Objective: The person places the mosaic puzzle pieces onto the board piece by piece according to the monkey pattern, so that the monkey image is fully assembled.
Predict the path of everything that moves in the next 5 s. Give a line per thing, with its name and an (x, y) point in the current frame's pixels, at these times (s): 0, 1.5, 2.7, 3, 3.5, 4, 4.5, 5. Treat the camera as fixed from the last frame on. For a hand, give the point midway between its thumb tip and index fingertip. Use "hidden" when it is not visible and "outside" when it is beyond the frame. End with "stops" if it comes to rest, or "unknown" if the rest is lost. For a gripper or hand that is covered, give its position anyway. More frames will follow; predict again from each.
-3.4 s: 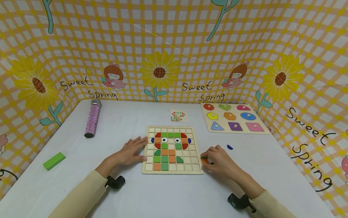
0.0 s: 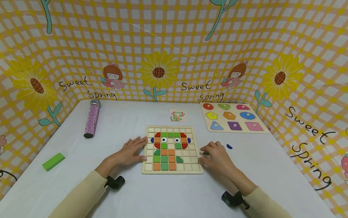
green quarter-circle tile: (206, 153) (204, 154) (154, 163) (149, 166) stops
right hand: (208, 154) (214, 154) (166, 164) (161, 165) (161, 165) (177, 161) (207, 159) (218, 165)

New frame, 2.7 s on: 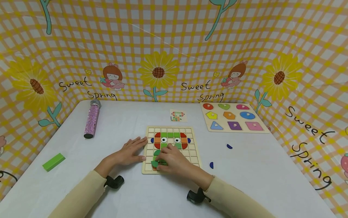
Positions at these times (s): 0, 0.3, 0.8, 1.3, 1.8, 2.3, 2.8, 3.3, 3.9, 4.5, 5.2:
blue semicircle tile: (212, 165) (212, 165) (212, 165) (212, 165) (211, 165) (211, 165) (215, 169) (212, 173) (210, 172) (200, 165) (161, 157)
right hand: (166, 164) (161, 165) (161, 165) (177, 161) (207, 158) (218, 165) (225, 170) (223, 171) (218, 172) (208, 165) (169, 157)

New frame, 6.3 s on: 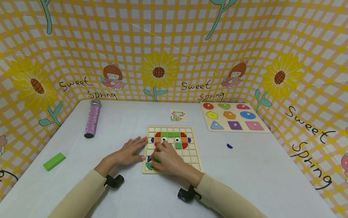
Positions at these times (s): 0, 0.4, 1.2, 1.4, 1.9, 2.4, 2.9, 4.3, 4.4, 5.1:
blue semicircle tile: (229, 146) (229, 146) (229, 146) (229, 146) (229, 146) (228, 142) (227, 141) (181, 148) (175, 148) (155, 150)
right hand: (160, 161) (164, 158) (221, 146) (230, 146) (238, 150) (238, 145) (236, 141) (189, 149) (183, 150) (163, 150)

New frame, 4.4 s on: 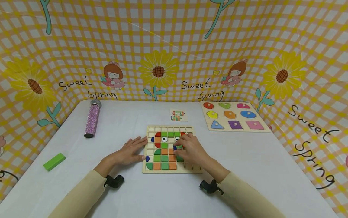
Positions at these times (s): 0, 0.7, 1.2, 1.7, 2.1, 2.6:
blue semicircle tile: (175, 148) (155, 149) (151, 151) (150, 152) stops
right hand: (183, 149) (163, 150) (160, 151) stops

